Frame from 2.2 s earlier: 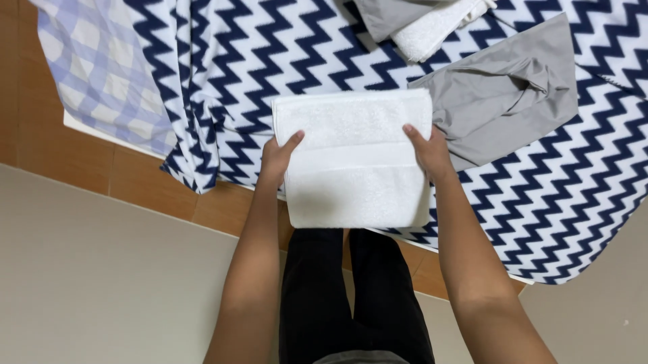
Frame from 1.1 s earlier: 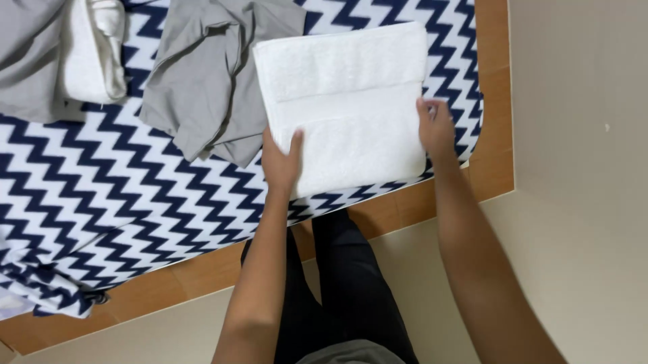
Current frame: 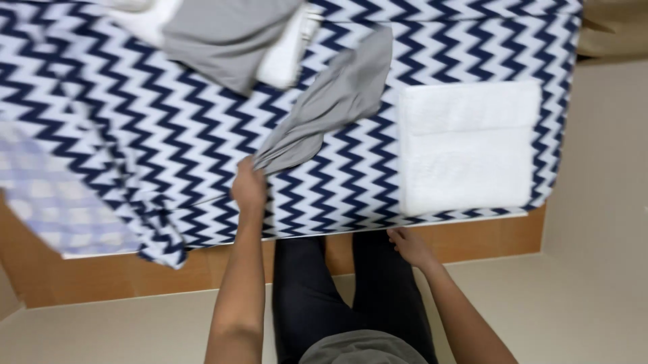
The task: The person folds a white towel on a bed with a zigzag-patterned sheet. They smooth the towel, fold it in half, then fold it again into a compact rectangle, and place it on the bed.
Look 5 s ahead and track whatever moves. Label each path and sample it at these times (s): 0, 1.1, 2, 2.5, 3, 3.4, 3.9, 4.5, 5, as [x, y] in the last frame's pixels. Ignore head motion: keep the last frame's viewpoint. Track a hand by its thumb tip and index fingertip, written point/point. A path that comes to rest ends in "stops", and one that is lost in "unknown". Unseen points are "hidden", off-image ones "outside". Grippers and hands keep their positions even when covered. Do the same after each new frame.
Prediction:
loose white towel: [228, 25] outside [193, 162] [184, 226] [162, 239] [275, 239] [240, 263] [258, 268] [235, 259]
gray pillowcase: [329, 101] [72, 155] [24, 254] stops
gray pillowcase: [225, 38] [190, 141] [204, 166] stops
left hand: [259, 170]/[252, 160] [174, 175]/[145, 162] [169, 162]/[202, 147] [281, 290]/[271, 249] [195, 318]/[192, 297] [149, 291]/[157, 280] [196, 337]/[187, 310] [118, 333]/[125, 296] [59, 324]/[63, 302]
right hand: [391, 229]/[393, 232] [235, 76]/[247, 76] [281, 250]/[287, 234] [278, 334]/[286, 308] [261, 316]/[258, 298] [400, 349]/[403, 309] [283, 326]/[283, 312] [352, 338]/[335, 292] [306, 245]/[315, 246]

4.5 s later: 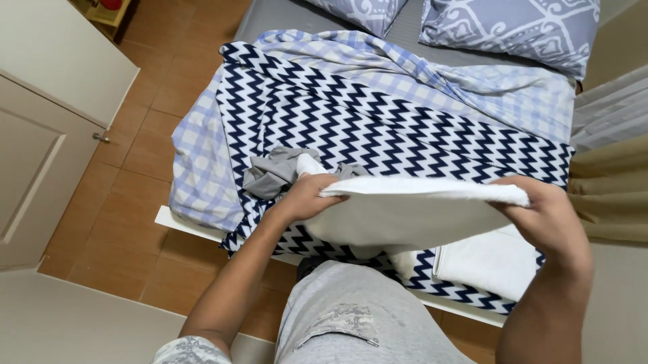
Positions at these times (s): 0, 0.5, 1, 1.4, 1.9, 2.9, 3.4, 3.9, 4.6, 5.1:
loose white towel: [405, 212] [384, 211] [378, 229] [392, 218] [393, 231] [413, 213] [400, 221] [408, 197] [400, 218] [403, 217]
left hand: [351, 204]/[347, 196] [311, 198]/[308, 193] [370, 204]/[359, 183] [373, 203]/[377, 197] [373, 212]/[385, 199] [347, 206]/[350, 194] [352, 204]/[353, 200] [274, 180]/[268, 165] [421, 190]/[426, 178] [402, 190]/[407, 186]
right hand: [487, 207]/[482, 189] [466, 176]/[465, 183] [369, 211]/[374, 202] [416, 174]/[413, 168] [392, 214]/[399, 207] [503, 193]/[529, 202] [463, 215]/[484, 214] [536, 194]/[554, 206] [422, 195]/[428, 190] [437, 184]/[454, 174]

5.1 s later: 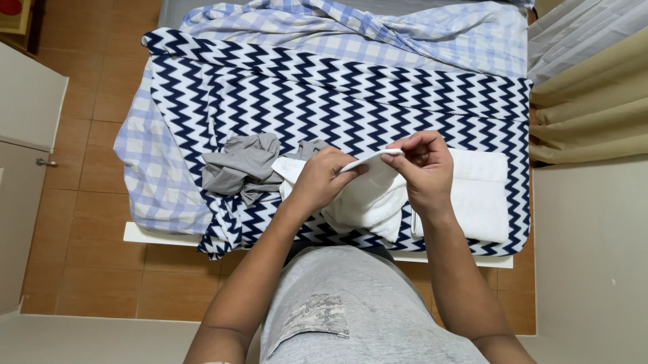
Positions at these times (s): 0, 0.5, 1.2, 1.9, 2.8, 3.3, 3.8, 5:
loose white towel: [362, 197] [349, 186] [335, 191] [325, 192] [333, 164] [334, 185] [329, 178] [351, 192]
left hand: [357, 169]/[362, 164] [333, 126]/[338, 126] [299, 166]/[297, 142] [363, 199]/[361, 187] [362, 196]/[362, 173] [358, 195]/[357, 183] [363, 199]/[360, 187] [355, 172]/[354, 161]
right hand: [388, 157]/[404, 144] [341, 174]/[345, 171] [404, 170]/[404, 166] [396, 206]/[395, 197] [366, 203]/[355, 195] [367, 194]/[375, 192] [357, 208]/[354, 193] [390, 172]/[385, 168]

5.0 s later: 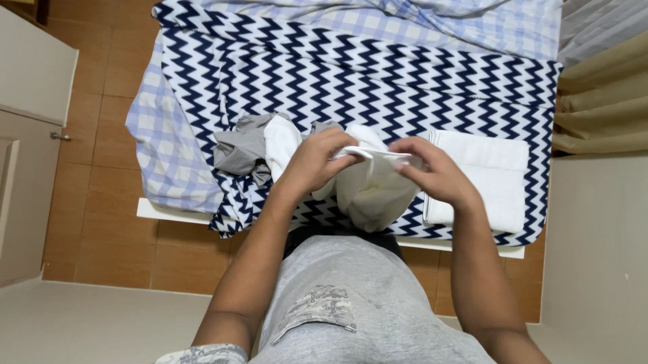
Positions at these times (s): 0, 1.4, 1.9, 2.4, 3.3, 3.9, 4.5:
loose white towel: [354, 180] [384, 177] [391, 179] [388, 179] [380, 179] [374, 170] [339, 140]
left hand: [360, 160]/[359, 147] [426, 145]/[424, 136] [424, 144]/[422, 137] [425, 135]/[420, 110] [422, 133]/[416, 129] [366, 102]/[367, 99] [189, 108]/[197, 100]
right hand: [397, 161]/[391, 156] [432, 151]/[423, 139] [447, 126]/[437, 121] [429, 136]/[421, 125] [427, 131]/[419, 134] [391, 157]/[402, 141] [474, 124]/[480, 119]

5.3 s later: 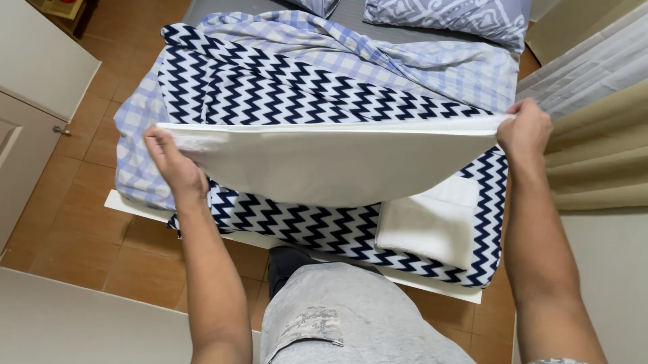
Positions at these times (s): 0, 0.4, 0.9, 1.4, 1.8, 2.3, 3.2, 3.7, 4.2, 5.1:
loose white towel: [334, 160] [327, 173] [334, 174] outside [322, 136] [318, 137] [327, 122] [326, 120] [328, 122] [335, 139]
left hand: [158, 132]/[167, 126] [199, 181]/[203, 181] [238, 131]/[237, 128] outside [217, 187]/[209, 185] [219, 165]/[217, 163] [290, 151]/[303, 156] [309, 147]/[311, 143] [315, 152]/[322, 148] [296, 157]/[303, 165]
right hand: [511, 124]/[514, 114] [466, 177]/[460, 170] [449, 152]/[439, 144] [647, 77]/[641, 66] [430, 224]/[432, 212] [434, 208]/[431, 199] [305, 163]/[304, 151] [316, 153]/[318, 147] [321, 152]/[320, 146] [308, 180]/[310, 180]

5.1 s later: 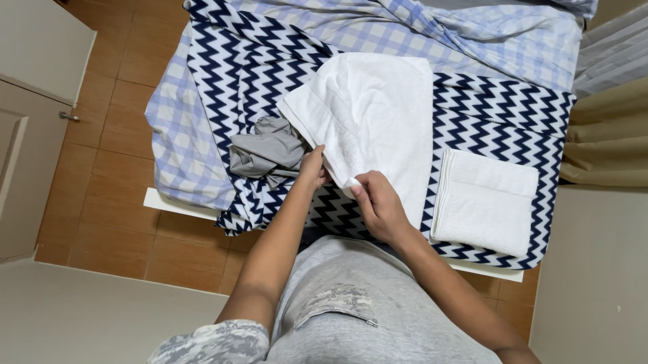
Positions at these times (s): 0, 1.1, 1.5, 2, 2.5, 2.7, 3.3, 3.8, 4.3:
loose white towel: [373, 129] [388, 154] [393, 173] [388, 174] [390, 186] [389, 186] [382, 198] [372, 187] [374, 171]
left hand: [324, 145]/[330, 151] [274, 105]/[277, 113] [257, 109]/[263, 118] [358, 191]/[345, 209] [352, 209]/[348, 202] [324, 189]/[328, 189] [272, 119]/[271, 124] [270, 108]/[271, 107] [371, 119]/[373, 118]
right hand: [356, 186]/[356, 184] [535, 267]/[519, 270] [591, 322]/[570, 324] [429, 220]/[428, 230] [455, 269]/[458, 274] [489, 286]/[483, 290] [512, 360]/[501, 346] [471, 283]/[464, 289] [402, 169]/[397, 172]

